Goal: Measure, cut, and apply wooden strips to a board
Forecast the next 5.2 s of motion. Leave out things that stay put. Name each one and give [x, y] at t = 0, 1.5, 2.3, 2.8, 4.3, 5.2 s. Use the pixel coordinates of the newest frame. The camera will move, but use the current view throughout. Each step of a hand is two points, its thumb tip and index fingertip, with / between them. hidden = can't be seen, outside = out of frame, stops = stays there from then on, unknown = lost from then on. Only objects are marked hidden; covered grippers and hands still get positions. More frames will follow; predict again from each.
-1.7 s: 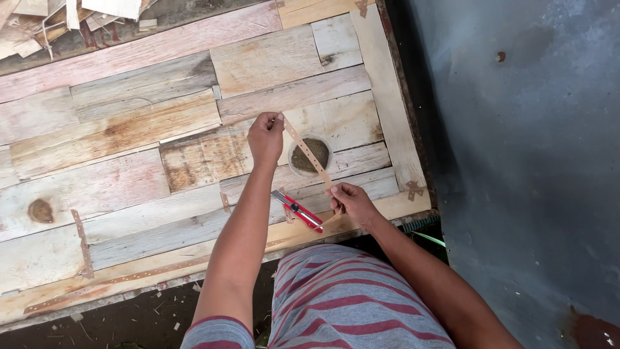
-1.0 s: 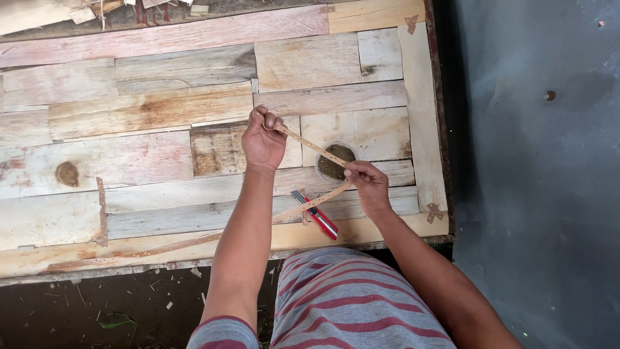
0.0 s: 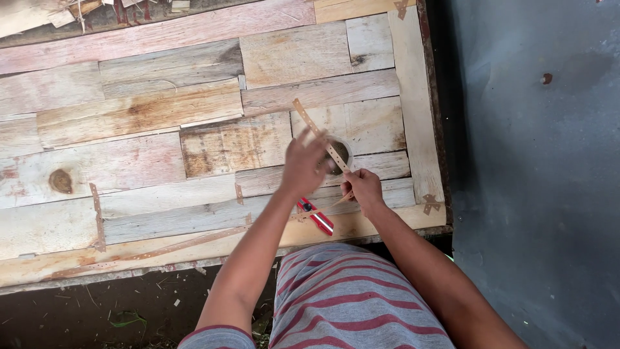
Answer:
long perforated brown paper tape strip: [344, 190] [372, 210] [396, 198] [340, 174] [338, 183] [336, 190]
small plastic tub with brown sponge: [332, 157] [311, 151] [309, 148] [304, 147] stops
left hand: [335, 161]/[333, 138] [316, 173]/[321, 152] [331, 167]/[329, 153] [326, 154]/[319, 133] [307, 113]/[308, 118] [313, 108]/[311, 120]
right hand: [345, 171]/[348, 180] [374, 206]/[375, 215] [401, 190]/[392, 193] [346, 158]/[345, 171] [329, 153]/[333, 167] [317, 143]/[327, 142]

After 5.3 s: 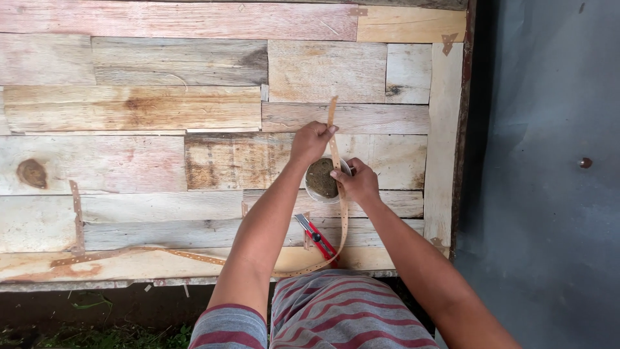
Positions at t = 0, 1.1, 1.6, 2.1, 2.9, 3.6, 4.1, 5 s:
long perforated brown paper tape strip: [344, 221] [344, 206] [332, 190] [331, 190] [328, 173] [328, 167] [326, 168] [321, 166]
left hand: [337, 128]/[333, 138] [333, 147]/[323, 154] [302, 82]/[297, 93] [285, 82]/[264, 71] [306, 144]/[300, 147] [310, 124]/[304, 133] [309, 126]/[307, 135] [299, 120]/[299, 129]
right hand: [332, 173]/[342, 170] [329, 173]/[342, 171] [328, 175]/[341, 173] [328, 177]/[342, 177] [327, 176]/[341, 173] [326, 183]/[342, 179] [325, 179]/[345, 169] [333, 182]/[346, 158]

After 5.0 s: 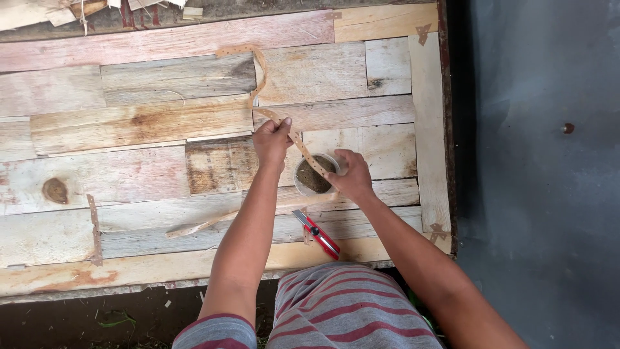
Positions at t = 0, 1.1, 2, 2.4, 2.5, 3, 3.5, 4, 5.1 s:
long perforated brown paper tape strip: [312, 162] [387, 202] [410, 194] [431, 174] [448, 170] [415, 155] [437, 142] [428, 167] [426, 148]
left hand: [287, 120]/[288, 128] [349, 127]/[348, 128] [412, 54]/[423, 51] [436, 19]/[446, 15] outside [481, 20]/[494, 15] [445, 42]/[444, 44] [411, 47]/[412, 48] [408, 30]/[412, 29]
right hand: [326, 176]/[337, 153] [400, 222]/[402, 225] [400, 202]/[407, 205] [429, 177]/[437, 185] [440, 180]/[448, 187] [459, 97]/[461, 92] [453, 128]/[454, 128] [445, 158]/[447, 158] [422, 134]/[424, 137]

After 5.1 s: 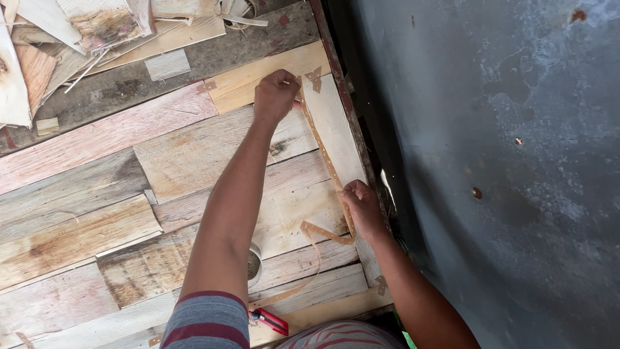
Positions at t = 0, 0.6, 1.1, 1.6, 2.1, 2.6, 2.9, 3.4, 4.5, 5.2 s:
left hand: [295, 89]/[300, 85] [291, 80]/[292, 83] [303, 93]/[302, 93] [296, 81]/[296, 80] [292, 85]/[295, 82] [298, 84]/[292, 75] [296, 82]/[292, 81] [292, 82]/[292, 84] [356, 138]/[334, 104] [338, 169]/[324, 139]
right hand: [344, 193]/[347, 195] [345, 194]/[348, 200] [341, 198]/[345, 199] [338, 192]/[340, 198] [337, 190]/[342, 197] [338, 191]/[337, 197] [338, 191]/[334, 195] [341, 191]/[347, 198] stops

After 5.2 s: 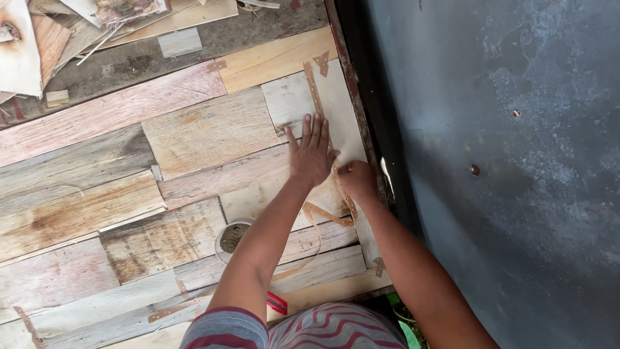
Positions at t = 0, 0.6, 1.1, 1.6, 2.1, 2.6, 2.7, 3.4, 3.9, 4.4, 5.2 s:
long perforated brown paper tape strip: [347, 202] [348, 200] [345, 218] [342, 228] [337, 243] [347, 276] [350, 276] [366, 274] stops
left hand: [339, 151]/[326, 121] [331, 162]/[327, 135] [319, 222]/[317, 213] [322, 234]/[315, 224] [328, 253]/[336, 255] [348, 265]/[351, 272] [350, 265]/[353, 271] [352, 271]/[349, 264] [355, 264]/[350, 251] [356, 265]/[355, 260] [359, 270]/[354, 261]
right hand: [344, 168]/[344, 180] [348, 173]/[350, 173] [363, 210]/[365, 208] [336, 251]/[336, 245] [351, 262]/[344, 267] [361, 293]/[362, 297] [364, 298]/[367, 300] [378, 299]/[378, 302] [375, 306]/[369, 310] [376, 297]/[364, 294] [371, 277]/[367, 279]

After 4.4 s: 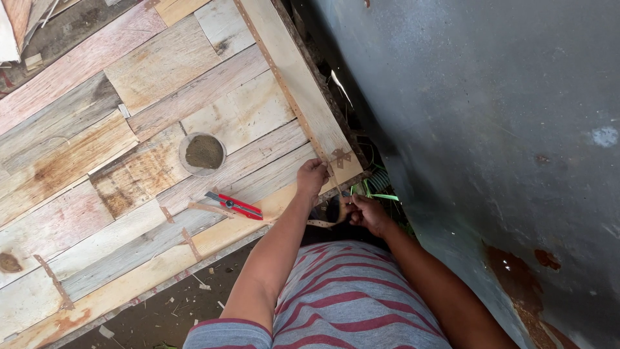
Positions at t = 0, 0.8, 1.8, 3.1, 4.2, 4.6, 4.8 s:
left hand: [325, 163]/[325, 162] [323, 161]/[323, 161] [324, 173]/[327, 151] [338, 190]/[330, 157] [335, 165]/[327, 152] stops
right hand: [352, 193]/[344, 199] [341, 172]/[339, 177] [343, 173]/[343, 181] [342, 174]/[341, 179] [341, 170]/[342, 175] [330, 175]/[335, 176] [326, 185]/[331, 189]

